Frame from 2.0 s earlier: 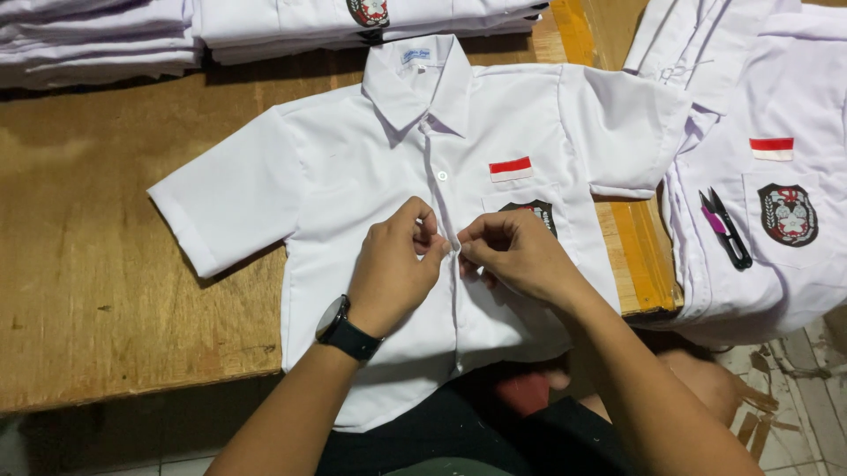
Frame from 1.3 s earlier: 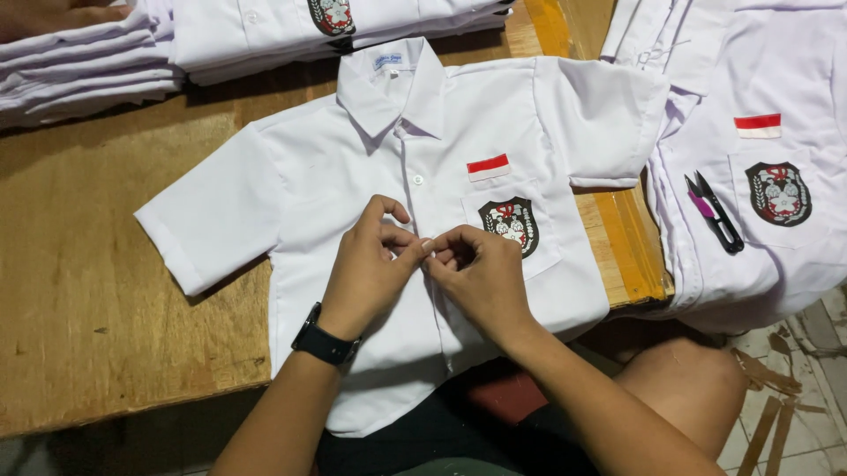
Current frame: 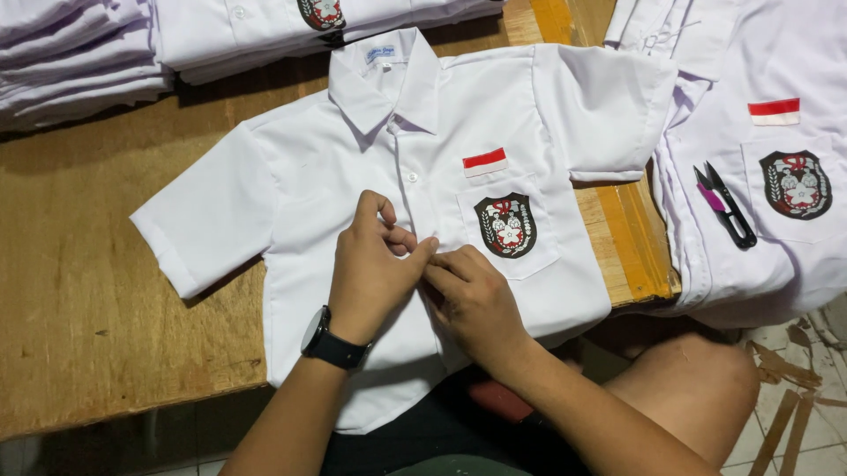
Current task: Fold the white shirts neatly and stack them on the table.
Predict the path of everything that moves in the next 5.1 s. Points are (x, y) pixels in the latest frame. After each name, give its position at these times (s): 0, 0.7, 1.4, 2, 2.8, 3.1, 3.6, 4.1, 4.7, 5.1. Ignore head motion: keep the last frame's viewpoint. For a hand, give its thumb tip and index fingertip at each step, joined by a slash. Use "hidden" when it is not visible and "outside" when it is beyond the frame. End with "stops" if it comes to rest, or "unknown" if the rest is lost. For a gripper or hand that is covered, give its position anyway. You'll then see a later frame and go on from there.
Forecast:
white short-sleeved school shirt: (420, 231) (420, 233) (420, 233) (420, 233) (422, 232) (421, 233) (420, 233) (420, 210) (423, 200) (426, 197)
left hand: (432, 243)/(396, 224) (414, 238)/(386, 232) (414, 239)/(394, 233) (424, 244)/(393, 221) (413, 245)/(392, 218) (422, 256)/(408, 224) (293, 150)/(252, 112) (261, 113)/(226, 121) (417, 244)/(394, 157) (410, 266)/(405, 253)
right hand: (421, 279)/(418, 273) (427, 255)/(427, 252) (426, 260)/(431, 252) (427, 244)/(434, 250) (430, 243)/(436, 258) (429, 246)/(433, 259) (512, 148)/(524, 117) (529, 72)/(545, 46) (431, 196)/(443, 135) (441, 261)/(454, 262)

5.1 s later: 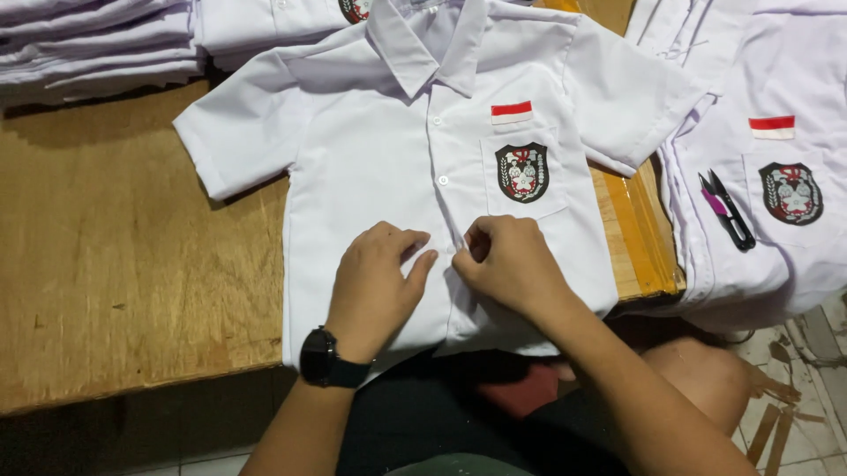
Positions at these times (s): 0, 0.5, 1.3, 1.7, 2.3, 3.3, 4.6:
left hand: (431, 253)/(425, 242) (445, 256)/(442, 250) (445, 253)/(451, 252) (445, 251)/(450, 254) (442, 250)/(441, 236) (440, 227)/(437, 223) (434, 229)/(427, 231)
right hand: (458, 252)/(470, 254) (467, 251)/(467, 254) (461, 256)/(466, 258) (461, 262)/(468, 263) (456, 260)/(466, 257) (451, 259)/(454, 253) (448, 274)/(445, 269)

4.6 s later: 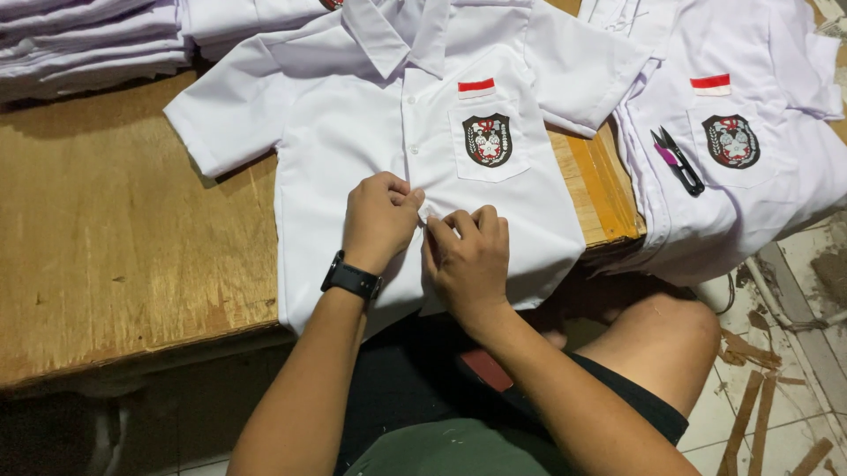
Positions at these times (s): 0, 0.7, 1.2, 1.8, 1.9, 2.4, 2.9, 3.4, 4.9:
left hand: (415, 192)/(408, 196) (422, 203)/(415, 196) (419, 210)/(410, 182) (422, 248)/(414, 190) (420, 286)/(418, 258) (429, 298)/(434, 280) (451, 292)/(446, 284) (444, 291)/(449, 285) (452, 289)/(444, 279)
right hand: (429, 230)/(426, 226) (434, 211)/(437, 210) (436, 212)/(434, 214) (434, 226)/(442, 216) (420, 286)/(439, 290) (448, 294)/(455, 296) (462, 284)/(464, 284) (465, 287)/(467, 286) (452, 288)/(456, 284)

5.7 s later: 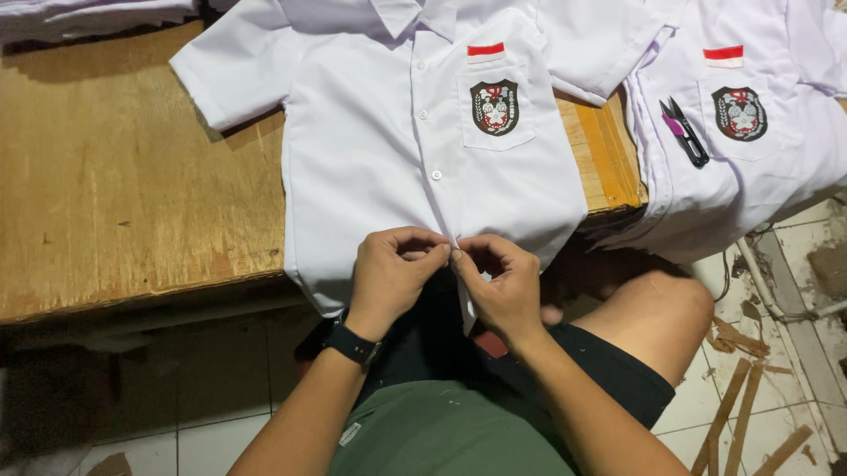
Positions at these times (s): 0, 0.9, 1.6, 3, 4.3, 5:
white short-sleeved school shirt: (427, 132) (430, 128) (428, 131) (426, 120) outside (421, 98)
left hand: (450, 250)/(444, 243) (453, 237)/(449, 240) (444, 226)/(442, 237) (338, 75)/(295, 30) outside (300, 174)/(283, 195)
right hand: (451, 251)/(453, 247) (452, 252)/(451, 249) (452, 255)/(447, 254) (526, 27)/outside (341, 265)/(324, 127) (598, 135)/(624, 132)

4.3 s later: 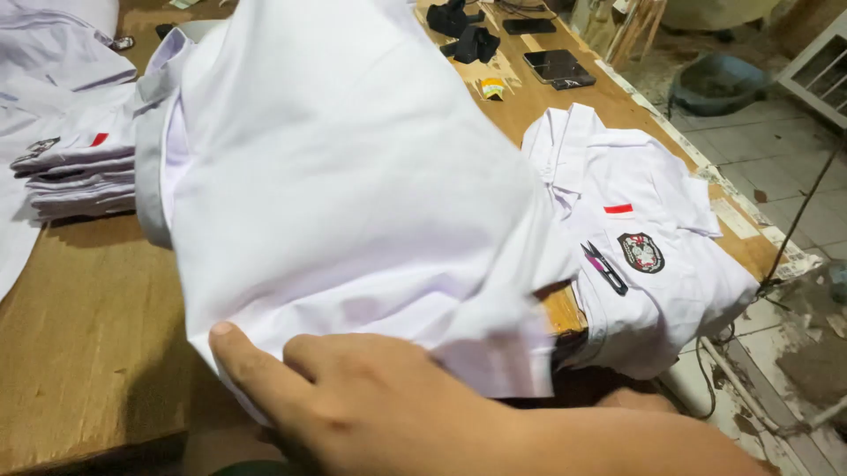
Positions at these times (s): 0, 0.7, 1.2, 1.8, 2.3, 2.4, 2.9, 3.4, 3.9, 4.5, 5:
white short-sleeved school shirt: (357, 185) (390, 252) (385, 299) (396, 304) (392, 305) (390, 304) (378, 296) (374, 281) (369, 287) (380, 287) (382, 294)
left hand: (278, 80)/(294, 57) (283, 324)/(266, 343) (207, 395)/(160, 381) (267, 179)/(241, 196) (363, 220)/(358, 183) (360, 216)/(352, 181) (315, 268)/(302, 227) (382, 345)/(380, 280) (255, 367)/(221, 314) (180, 371)/(172, 409) (178, 274)/(166, 325)
right hand: (308, 420)/(301, 317) (537, 276)/(559, 272) (573, 363)/(596, 346) (494, 184)/(513, 178) (497, 158)/(513, 161) (491, 156)/(505, 156) (471, 261)/(477, 225) (440, 332)/(440, 326) (522, 420)/(494, 418) (581, 351)/(595, 364) (564, 290)/(577, 282)

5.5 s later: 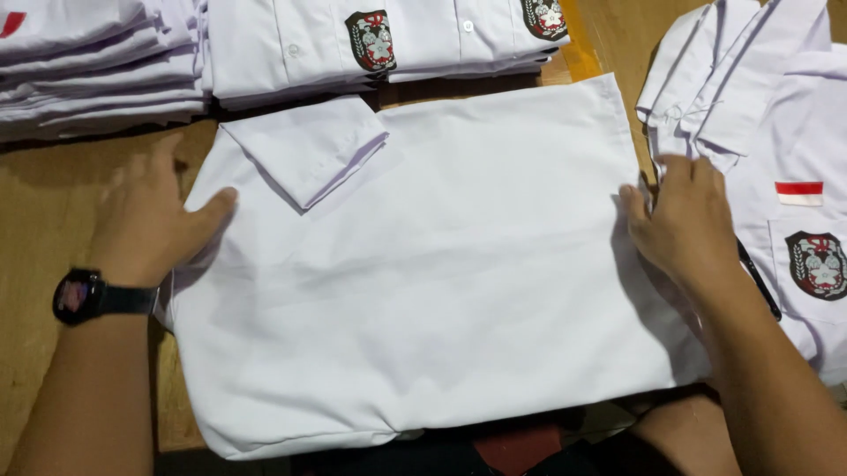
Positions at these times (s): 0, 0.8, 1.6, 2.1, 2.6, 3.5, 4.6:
white short-sleeved school shirt: (423, 264) (421, 239) (429, 247) (425, 239) (418, 214) (418, 217) hidden
left hand: (235, 194)/(177, 136) (354, 261)/(320, 186) outside/(314, 393) (206, 398)/(230, 378) (209, 255)/(150, 226) (431, 377)/(441, 296) unknown
right hand: (631, 189)/(663, 159) (515, 218)/(533, 160) (624, 392)/(622, 327) (699, 322)/(677, 304) (664, 213)/(677, 220) (677, 265)/(706, 237) (721, 283)/(713, 281)

